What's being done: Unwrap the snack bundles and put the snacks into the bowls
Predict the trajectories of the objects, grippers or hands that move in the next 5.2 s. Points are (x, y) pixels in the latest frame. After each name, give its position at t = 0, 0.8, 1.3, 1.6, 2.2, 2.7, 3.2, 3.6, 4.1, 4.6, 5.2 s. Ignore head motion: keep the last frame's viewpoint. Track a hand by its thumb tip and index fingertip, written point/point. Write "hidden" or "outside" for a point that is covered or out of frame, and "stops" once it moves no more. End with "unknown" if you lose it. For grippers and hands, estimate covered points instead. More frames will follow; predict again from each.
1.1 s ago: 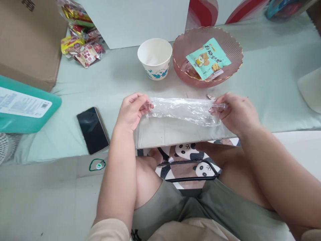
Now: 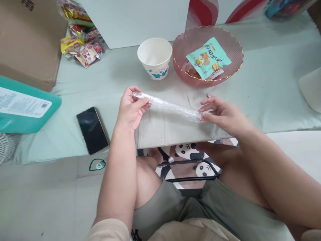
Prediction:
clear plastic wrap strip: (170, 107) (171, 124) (183, 113) (220, 96) (187, 130) (189, 122) (191, 114) (189, 120) (181, 114) (182, 114) (174, 109)
left hand: (150, 99)/(139, 93) (161, 100)/(159, 92) (167, 106)/(165, 103) (180, 117)/(175, 121) (186, 127)/(195, 128) (185, 122)/(185, 123) (188, 118)/(197, 122) (196, 128)/(196, 115) (189, 120)/(187, 109) (188, 119)/(185, 115) (174, 108)/(175, 110)
right hand: (201, 113)/(200, 109) (169, 146)/(170, 144) (203, 132)/(189, 132) (228, 95)/(210, 86) (191, 118)/(193, 128) (193, 132)/(191, 141) (194, 125)/(193, 132) (192, 126)/(192, 137) (191, 115)/(189, 120) (183, 118)/(183, 110) (171, 112)/(176, 112)

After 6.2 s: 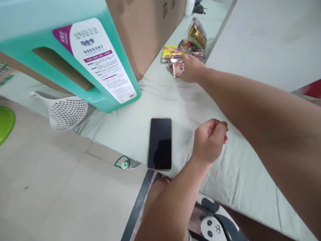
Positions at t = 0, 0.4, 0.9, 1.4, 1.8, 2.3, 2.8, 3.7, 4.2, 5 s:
bunch of red and cream snack packets: (177, 67) (180, 89) (241, 188) (294, 168) (296, 173) (299, 177) (297, 179) (302, 180) (298, 172) (287, 167)
crinkled clear plastic wrap sheet: (177, 67) (179, 89) (239, 187) (297, 168) (300, 174) (305, 179) (303, 181) (307, 182) (304, 173) (292, 170)
white utility knife: outside outside outside outside (318, 193) (297, 188) (297, 190) (320, 209) (304, 217) (296, 232)
left hand: (226, 122)/(226, 133) (216, 118)/(215, 133) (244, 129)/(234, 148) outside/(287, 152) (301, 182)/(295, 147) (305, 192)/(296, 162) (320, 195)/(292, 160) outside/(297, 159) (315, 186)/(286, 161) (303, 175)/(277, 152)
right hand: (178, 76)/(180, 64) (184, 98)/(184, 86) (246, 198)/(242, 172) (320, 191)/(297, 170) outside (308, 202)/(290, 187) (297, 197)/(292, 192) outside/(310, 190) (304, 217)/(292, 199) (292, 231)/(287, 219)

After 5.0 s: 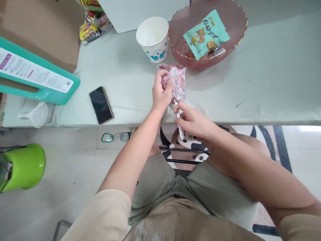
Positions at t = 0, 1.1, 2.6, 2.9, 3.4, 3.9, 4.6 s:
bunch of red and cream snack packets: (174, 82) (179, 84) (177, 92) (177, 96) (182, 91) (181, 94) (167, 89)
crinkled clear plastic wrap sheet: (175, 82) (180, 83) (172, 105) (176, 103) (179, 98) (176, 100) (144, 80)
white utility knife: (179, 120) (209, 93) stops
left hand: (171, 80)/(169, 74) (175, 84)/(176, 78) (180, 100)/(173, 73) (176, 103)/(173, 78) (178, 98)/(168, 97) (171, 100)/(165, 103) (132, 62)/(133, 73)
right hand: (178, 121)/(176, 116) (182, 98)/(185, 92) (190, 96)/(187, 95) (209, 85)/(204, 80) (177, 100)/(181, 93) (178, 97)/(187, 93) (184, 72)/(166, 79)

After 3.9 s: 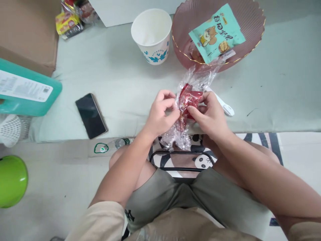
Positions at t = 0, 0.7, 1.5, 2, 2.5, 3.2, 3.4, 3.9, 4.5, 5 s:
bunch of red and cream snack packets: (190, 103) (175, 99) (178, 101) (186, 104) (248, 63) (201, 46) (196, 44) (200, 44) stops
crinkled clear plastic wrap sheet: (185, 110) (150, 93) (75, 81) (114, 92) (135, 99) (131, 97) (131, 97) (128, 100) (157, 110) (168, 104)
left hand: (179, 111)/(172, 115) (135, 70)/(137, 86) (1, 45)/(36, 45) (73, 67)/(78, 80) (107, 69)/(105, 77) (100, 70)/(99, 78) (101, 70)/(99, 78) (101, 71)/(101, 78) (111, 66)/(131, 78) (126, 74)/(127, 77)
right hand: (187, 108)/(196, 102) (198, 81)/(174, 88) (187, 85)/(172, 85) (196, 88)/(183, 86) (248, 46)/(221, 43) (213, 26)/outside (196, 46)/(193, 28) (192, 25)/(191, 33) (196, 81)/(197, 91) (228, 78)/(222, 92)

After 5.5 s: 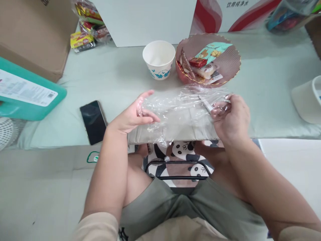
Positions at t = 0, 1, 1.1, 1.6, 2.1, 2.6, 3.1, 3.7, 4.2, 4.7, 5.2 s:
crinkled clear plastic wrap sheet: (181, 112) (166, 124) (168, 126) (168, 114) (153, 110) (168, 112) (179, 112) (174, 114) (175, 113) (175, 105) (170, 102)
left hand: (152, 118)/(151, 91) (147, 97)/(141, 91) (147, 97)/(143, 93) (138, 87)/(132, 86) (125, 85)/(119, 85) (133, 83)/(126, 84) (150, 103)/(146, 90) (143, 94)/(138, 96) (141, 84)/(136, 92) (140, 84)/(135, 93) (144, 95)/(138, 94)
right hand: (231, 91)/(226, 100) (203, 98)/(206, 95) (205, 98)/(206, 96) (213, 98)/(221, 86) (190, 119)/(195, 97) (203, 107)/(209, 97) (215, 99)/(219, 92) (211, 101)/(212, 103) (208, 98)/(211, 103) (204, 99)/(208, 104) (199, 111)/(203, 112)

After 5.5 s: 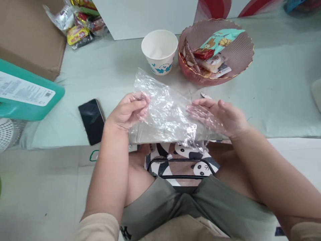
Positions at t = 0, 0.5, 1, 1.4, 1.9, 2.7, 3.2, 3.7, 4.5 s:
crinkled clear plastic wrap sheet: (172, 112) (170, 121) (174, 114) (185, 101) (183, 101) (179, 106) (182, 104) (180, 107) (187, 111)
left hand: (151, 105)/(146, 103) (161, 112)/(160, 111) (158, 91)/(162, 94) (164, 99)/(181, 92) (181, 107)/(176, 93) (181, 114)/(178, 114) (171, 103)/(156, 99) (168, 113)/(173, 103) (177, 112)/(173, 107)
right hand: (218, 99)/(196, 104) (182, 130)/(177, 127) (185, 128)/(179, 119) (198, 102)/(197, 89) (196, 104)/(200, 87) (198, 101)/(202, 93) (205, 99)/(207, 90) (189, 117)/(190, 99) (214, 100)/(208, 102)

